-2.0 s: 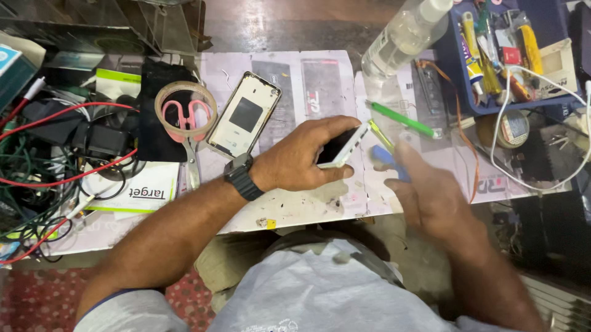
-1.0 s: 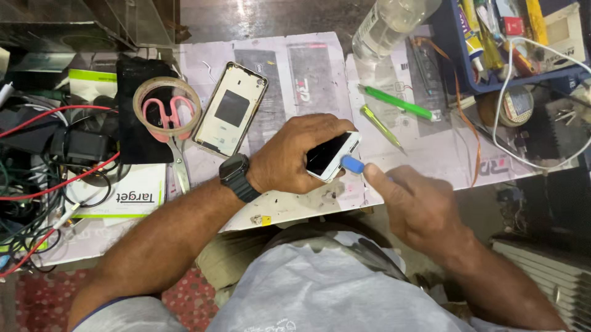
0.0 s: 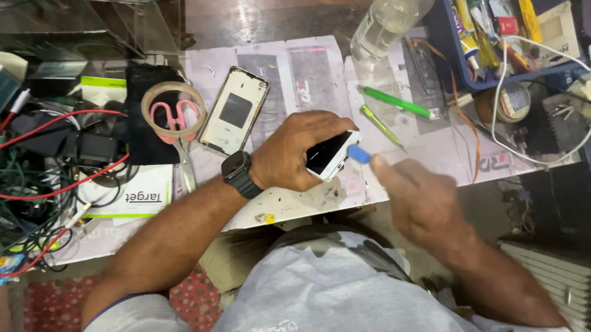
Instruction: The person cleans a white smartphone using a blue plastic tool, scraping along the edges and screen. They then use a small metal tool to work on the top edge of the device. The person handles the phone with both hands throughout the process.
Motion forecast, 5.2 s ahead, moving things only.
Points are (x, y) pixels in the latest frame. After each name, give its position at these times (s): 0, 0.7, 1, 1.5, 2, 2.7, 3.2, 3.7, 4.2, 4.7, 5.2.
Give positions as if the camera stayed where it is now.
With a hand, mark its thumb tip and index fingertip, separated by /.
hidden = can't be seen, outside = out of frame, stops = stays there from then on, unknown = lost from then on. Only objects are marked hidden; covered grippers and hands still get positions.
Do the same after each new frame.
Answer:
white smartphone: (332, 154) (337, 151) (340, 161) (344, 180) (344, 178) (344, 178) (347, 180) (346, 178) stops
blue plastic brush tool: (370, 160) (371, 163) (390, 167) (384, 187) (380, 190) (377, 189) (376, 201) (377, 194) (383, 186) (397, 185) (379, 181)
left hand: (337, 164)/(356, 134) (342, 161)/(361, 127) (343, 173)/(368, 140) (352, 193)/(374, 159) (357, 205)/(373, 158) (358, 202)/(373, 158) (363, 202)/(375, 161) (359, 202)/(374, 160) (361, 202)/(376, 156) (360, 204)/(375, 153) (360, 201)/(374, 152)
right hand: (393, 176)/(376, 154) (391, 181)/(377, 162) (405, 186)/(398, 169) (400, 204)/(389, 191) (392, 204)/(387, 190) (395, 207)/(386, 191) (400, 214)/(387, 203) (392, 206)/(384, 191) (393, 204)/(391, 189) (392, 206)/(403, 178) (382, 195)/(390, 182)

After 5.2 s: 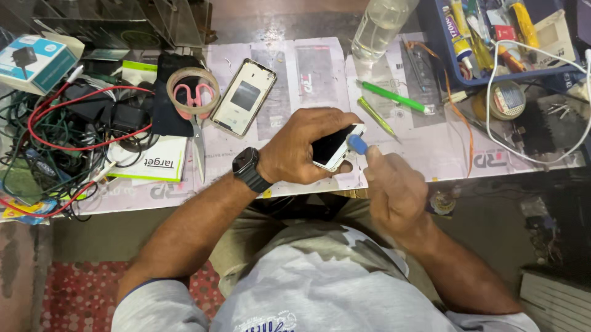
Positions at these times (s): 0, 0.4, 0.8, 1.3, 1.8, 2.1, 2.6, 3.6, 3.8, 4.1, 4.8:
blue plastic brush tool: (367, 151) (363, 158) (396, 142) (374, 138) (378, 143) (384, 137) (362, 166) (362, 156) (367, 153) (366, 159) (363, 153)
right hand: (372, 169)/(373, 147) (370, 172)/(366, 153) (393, 160)/(388, 157) (381, 156)/(375, 148) (390, 161)/(380, 145) (389, 162)/(384, 150) (378, 177)/(369, 157) (370, 170)/(364, 151) (373, 172)/(369, 150) (374, 176)/(370, 155) (375, 171)/(365, 153)

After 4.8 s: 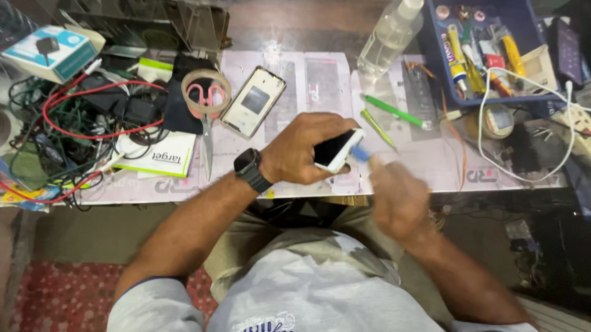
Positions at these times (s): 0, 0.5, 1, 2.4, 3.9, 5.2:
white smartphone: (338, 149) (336, 151) (337, 151) (339, 152) (321, 148) (326, 145)
blue plastic brush tool: (368, 158) (374, 156) (367, 161) (369, 158) (358, 130) (355, 134)
left hand: (350, 172)/(361, 133) (346, 174)/(360, 132) (347, 171)/(361, 133) (349, 175)/(361, 135) (328, 119)/(339, 128) (331, 122)/(340, 130)
right hand: (378, 177)/(371, 157) (386, 174)/(378, 154) (379, 181)/(371, 160) (381, 177)/(373, 154) (374, 149)/(367, 142) (371, 153)/(362, 146)

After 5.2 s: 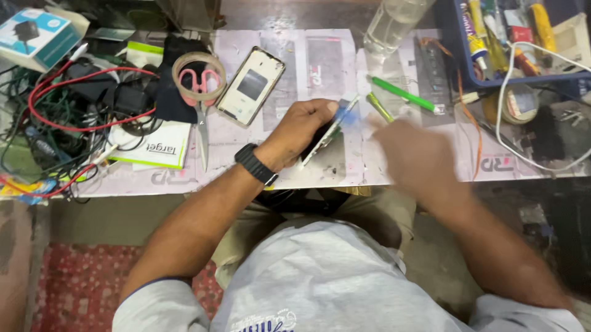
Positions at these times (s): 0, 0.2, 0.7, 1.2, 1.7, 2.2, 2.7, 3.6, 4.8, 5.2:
white smartphone: (329, 132) (324, 128) (321, 125) (313, 113) (302, 93) (304, 89) (307, 80) (324, 147) (328, 120) (337, 29)
blue plastic brush tool: (360, 120) (354, 128) (344, 129) (356, 135) (514, 254) (512, 247) (359, 108) (388, 166) (430, 74) (459, 34)
left hand: (334, 106)/(344, 115) (329, 103)/(339, 113) (328, 97)/(332, 115) (319, 82)/(340, 104) (310, 71)/(331, 72) (302, 63)/(333, 55) (282, 58)/(304, 41) (307, 150)/(343, 155) (331, 114)/(353, 113) (366, 27)/(358, 43)
right hand: (378, 141)/(369, 134) (359, 150)/(352, 131) (361, 151)/(353, 140) (357, 149)/(356, 131) (442, 200)/(408, 196) (417, 241)/(401, 246) (331, 116)/(340, 91) (373, 131)/(354, 135) (417, 99)/(413, 69) (442, 58)/(469, 16)

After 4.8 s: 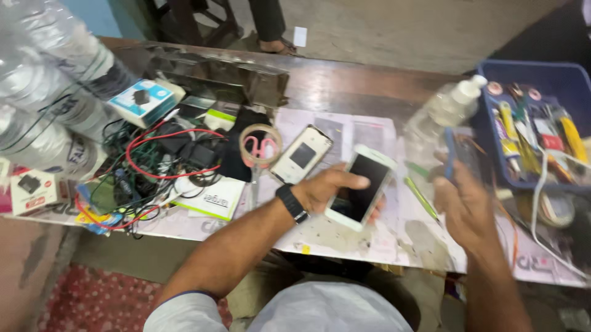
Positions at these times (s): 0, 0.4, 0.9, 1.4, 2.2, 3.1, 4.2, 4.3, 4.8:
white smartphone: (361, 186) (376, 121) (439, 57) (433, 59) (354, 218) (347, 230) stops
blue plastic brush tool: (450, 161) (474, 134) (458, 121) (451, 123) (402, 207) (387, 214) (371, 211) (382, 213) (371, 206)
left hand: (365, 182)/(383, 184) (399, 122)/(391, 131) (461, 79)/(430, 80) (456, 85)/(422, 85) (360, 211)/(370, 184) (358, 229)/(366, 200) (358, 232)/(367, 201) (358, 232)/(367, 200) (356, 232)/(363, 204)
right hand: (439, 180)/(435, 156) (460, 150)/(482, 122) (444, 143)/(467, 113) (437, 149)/(462, 116) (414, 225)/(404, 203) (399, 222)/(375, 206) (394, 224)/(372, 209) (397, 222)/(374, 208) (391, 219)/(372, 204)

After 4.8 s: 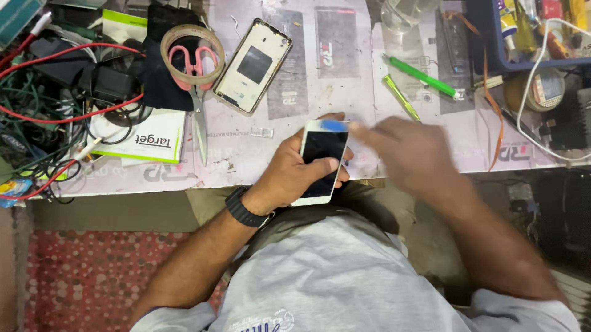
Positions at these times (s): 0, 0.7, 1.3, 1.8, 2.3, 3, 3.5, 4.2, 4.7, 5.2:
white smartphone: (319, 161) (323, 165) (321, 161) (317, 152) (317, 150) (316, 149) (318, 149) (321, 151) (319, 146) (317, 147)
blue plastic brush tool: (353, 128) (344, 138) (355, 153) (328, 201) (332, 204) (323, 195) (333, 178) (328, 184) (339, 156) (351, 142)
left hand: (334, 164)/(343, 124) (320, 147)/(348, 121) (272, 118)/(345, 120) (277, 112)/(339, 109) (298, 110)/(340, 121) (303, 112)/(338, 130) (305, 109)/(340, 140) (312, 109)/(341, 135) (293, 100)/(344, 115) (315, 110)/(336, 132)
right hand: (378, 142)/(354, 127) (374, 148)/(348, 134) (353, 174)/(328, 159) (332, 219)/(329, 205) (334, 212)/(346, 205) (340, 197)/(314, 193) (342, 187)/(335, 179) (319, 185)/(347, 171) (337, 163)/(358, 154) (342, 168)/(340, 159)

